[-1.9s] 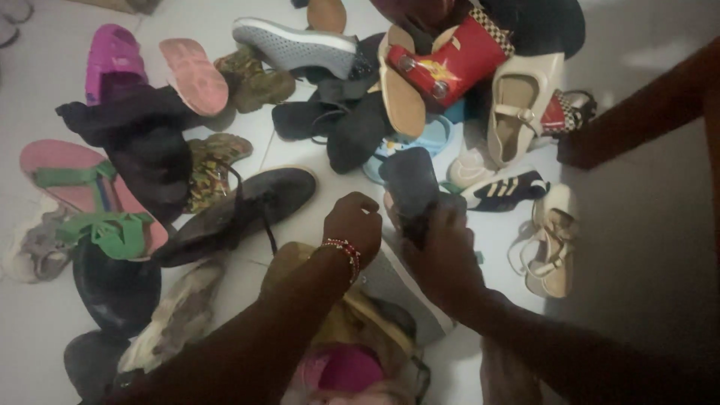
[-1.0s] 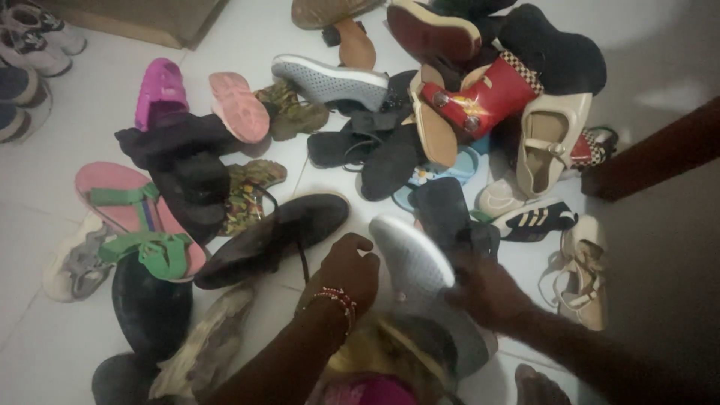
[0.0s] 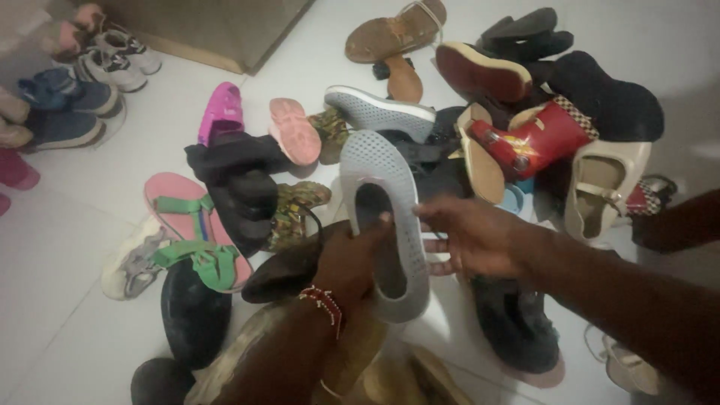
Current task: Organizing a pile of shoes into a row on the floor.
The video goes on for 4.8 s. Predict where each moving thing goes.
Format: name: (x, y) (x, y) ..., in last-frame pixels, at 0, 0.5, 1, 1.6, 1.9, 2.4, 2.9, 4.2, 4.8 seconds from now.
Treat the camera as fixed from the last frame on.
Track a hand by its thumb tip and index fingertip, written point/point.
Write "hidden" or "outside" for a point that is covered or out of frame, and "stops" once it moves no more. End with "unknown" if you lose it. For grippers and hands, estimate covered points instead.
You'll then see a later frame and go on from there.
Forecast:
gray perforated slip-on shoe: (385, 225) (298, 175) (288, 156) (287, 152) (283, 166) (302, 195) (351, 260) outside outside
gray perforated slip-on shoe: (380, 113) (363, 104) (360, 109) (371, 103) (375, 106) (364, 115) (295, 165) outside outside
left hand: (385, 216)/(395, 231) (296, 172)/(304, 183) (285, 157)/(294, 159) (284, 153)/(288, 151) (280, 163)/(291, 174) (307, 191)/(301, 197) (340, 220)/(350, 219) outside outside
right hand: (420, 209)/(409, 221) (364, 145)/(377, 160) (367, 139)/(388, 113) (394, 129)/(412, 91) (398, 124)/(416, 109) (401, 137)/(393, 146) (366, 180)/(345, 204) (9, 95)/(57, 128) outside

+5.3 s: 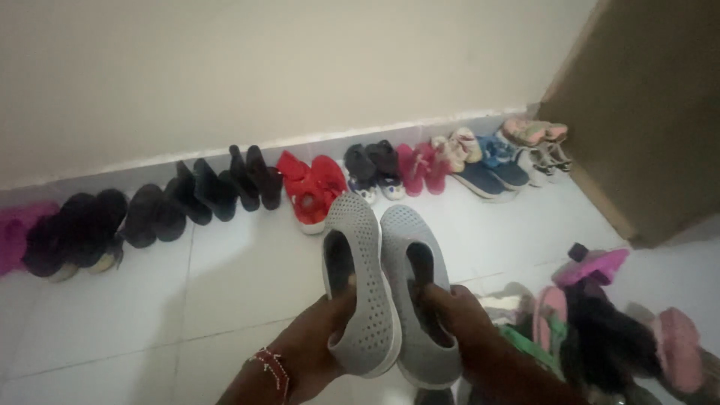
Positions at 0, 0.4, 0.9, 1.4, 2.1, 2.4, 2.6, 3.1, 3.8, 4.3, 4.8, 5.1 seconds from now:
gray perforated slip-on shoe: (419, 295) (371, 266) (430, 257) (555, 215) (558, 231) (578, 234) (562, 221) (550, 231) (605, 276) (572, 219) stops
gray perforated slip-on shoe: (360, 283) (300, 239) (388, 220) (542, 177) (526, 209) (526, 219) (527, 218) (528, 222) (533, 223) (543, 219) (548, 222) (555, 223)
left hand: (373, 333)/(380, 293) (331, 330)/(342, 286) (392, 263)/(375, 260) (518, 227)/(492, 226) (494, 266)/(501, 261) (491, 266)/(498, 265) (489, 270)/(494, 268) (509, 253)/(508, 251) (528, 247)/(523, 256) (541, 242)/(522, 241) (534, 261)/(537, 252) (546, 257)/(546, 250)
right hand: (422, 291)/(416, 310) (363, 259)/(357, 281) (428, 273)/(419, 280) (563, 235)/(549, 236) (575, 244)/(571, 254) (596, 261)/(598, 263) (574, 246)/(576, 251) (563, 250)/(567, 258) (577, 256)/(580, 267) (589, 222)/(588, 231) (595, 238)/(596, 246) (589, 265)/(598, 252)

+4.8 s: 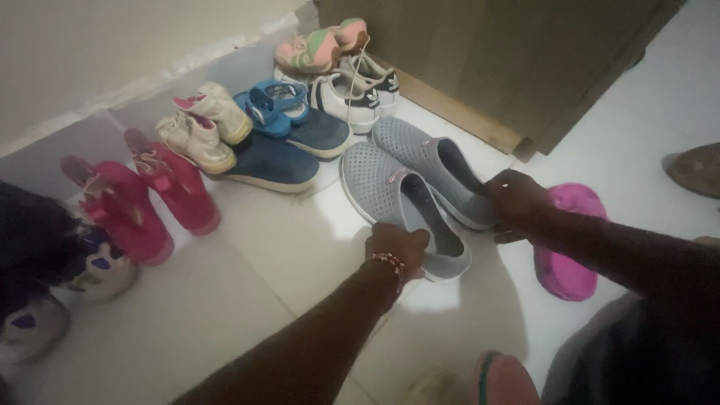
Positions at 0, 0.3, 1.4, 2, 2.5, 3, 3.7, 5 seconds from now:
gray perforated slip-on shoe: (434, 171) (439, 167) (451, 142) stops
gray perforated slip-on shoe: (403, 208) (413, 204) (415, 169) (413, 176) stops
bright pink slide sandal: (569, 242) (569, 242) (569, 242) (569, 242) (578, 238) (565, 219) (582, 242) hidden
left hand: (418, 268)/(414, 247) (430, 253)/(424, 238) (418, 218)/(406, 205) (445, 240)/(442, 226) (521, 281)/(530, 277) (527, 242)/(513, 240) (554, 251)/(534, 258) unknown
right hand: (479, 184)/(484, 192) (490, 229)/(490, 198) (490, 224)/(488, 216) (490, 239)/(506, 229) (558, 279)/(588, 266) (549, 260)/(593, 265) (585, 296)/(576, 295) unknown

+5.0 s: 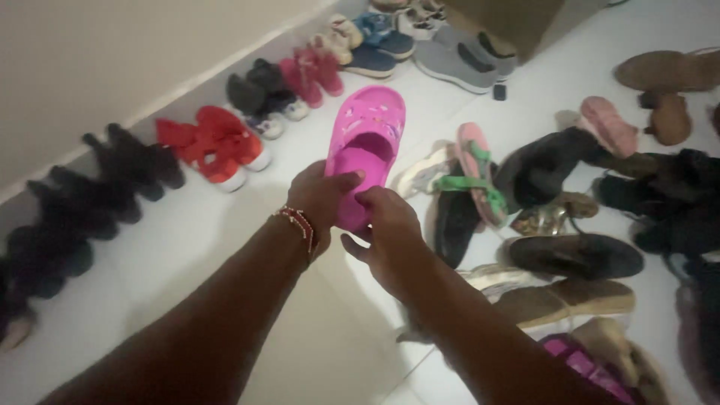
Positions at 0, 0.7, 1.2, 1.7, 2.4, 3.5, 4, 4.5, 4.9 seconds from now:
bright pink slide sandal: (364, 152) (348, 306) (589, 278) outside outside outside outside outside outside
small beige lace-up shoe: hidden (643, 385) (643, 385) (643, 385) (643, 385) (643, 385) outside outside outside
left hand: (357, 171)/(356, 164) (342, 286)/(350, 281) (497, 259)/(483, 260) (692, 282)/(655, 267) outside outside/(706, 345) outside outside outside
right hand: (365, 194)/(360, 191) (369, 326)/(357, 323) (535, 294)/(517, 306) outside/(713, 335) outside (584, 343)/(590, 304) (616, 383)/(616, 349) (635, 342)/(637, 331) (629, 310)/(630, 307)

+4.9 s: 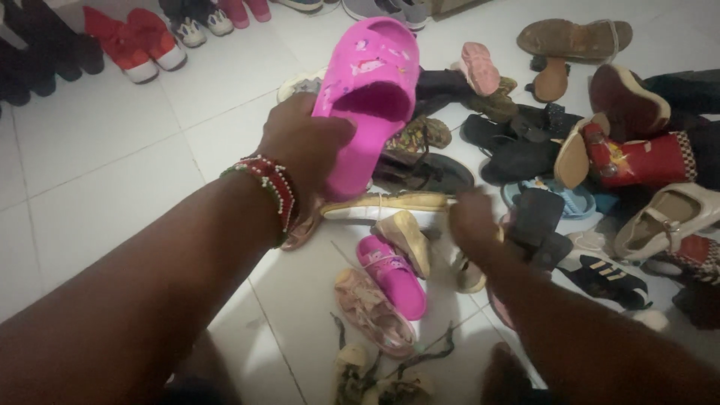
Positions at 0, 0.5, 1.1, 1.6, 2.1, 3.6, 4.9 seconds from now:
bright pink slide sandal: (366, 104) (355, 103) (350, 96) (349, 95) (340, 92) (341, 85) (343, 85)
bright pink slide sandal: (391, 277) (391, 277) (391, 277) (391, 277) (391, 277) (391, 277) (388, 231)
small beige lace-up shoe: (405, 242) (430, 260) (450, 279) (440, 278) stops
left hand: (353, 120)/(351, 113) (344, 120)/(343, 112) (338, 112)/(341, 103) (336, 107)/(335, 100) (328, 110)/(326, 104) (330, 99)/(325, 101) (326, 102)/(323, 92)
right hand: (454, 210)/(458, 210) (394, 245)/(422, 207) (400, 235)/(422, 214) (400, 240)/(398, 225) (417, 239)/(425, 211) (443, 236)/(457, 214) (401, 216)/(404, 206)

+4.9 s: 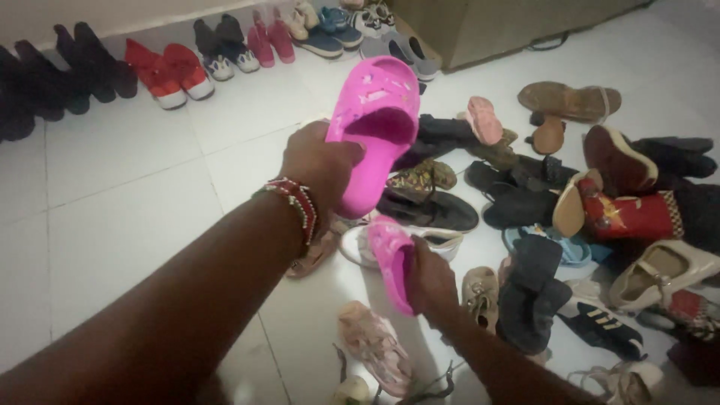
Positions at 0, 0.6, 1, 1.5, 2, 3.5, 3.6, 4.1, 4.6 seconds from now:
bright pink slide sandal: (374, 133) (372, 107) (372, 94) (389, 71) (381, 73) (325, 35) (331, 36) (339, 39) (322, 50)
bright pink slide sandal: (394, 262) (452, 179) (533, 105) (489, 84) (485, 62) (431, 19) (437, 23) (442, 17) (406, 43)
left hand: (360, 146)/(355, 137) (361, 128)/(354, 123) (357, 106)/(352, 103) (381, 84)/(381, 91) (401, 86)/(389, 81) (346, 69)/(327, 52) (342, 73)/(327, 58) (356, 79)/(335, 61) (338, 83)/(319, 68)
right hand: (408, 248)/(411, 239) (488, 164)/(476, 163) (607, 84)/(553, 116) (518, 55)/(526, 87) (468, 104)/(478, 84) (398, 96)/(389, 111) (404, 99)/(391, 115) (412, 96)/(400, 106) (392, 97)/(388, 107)

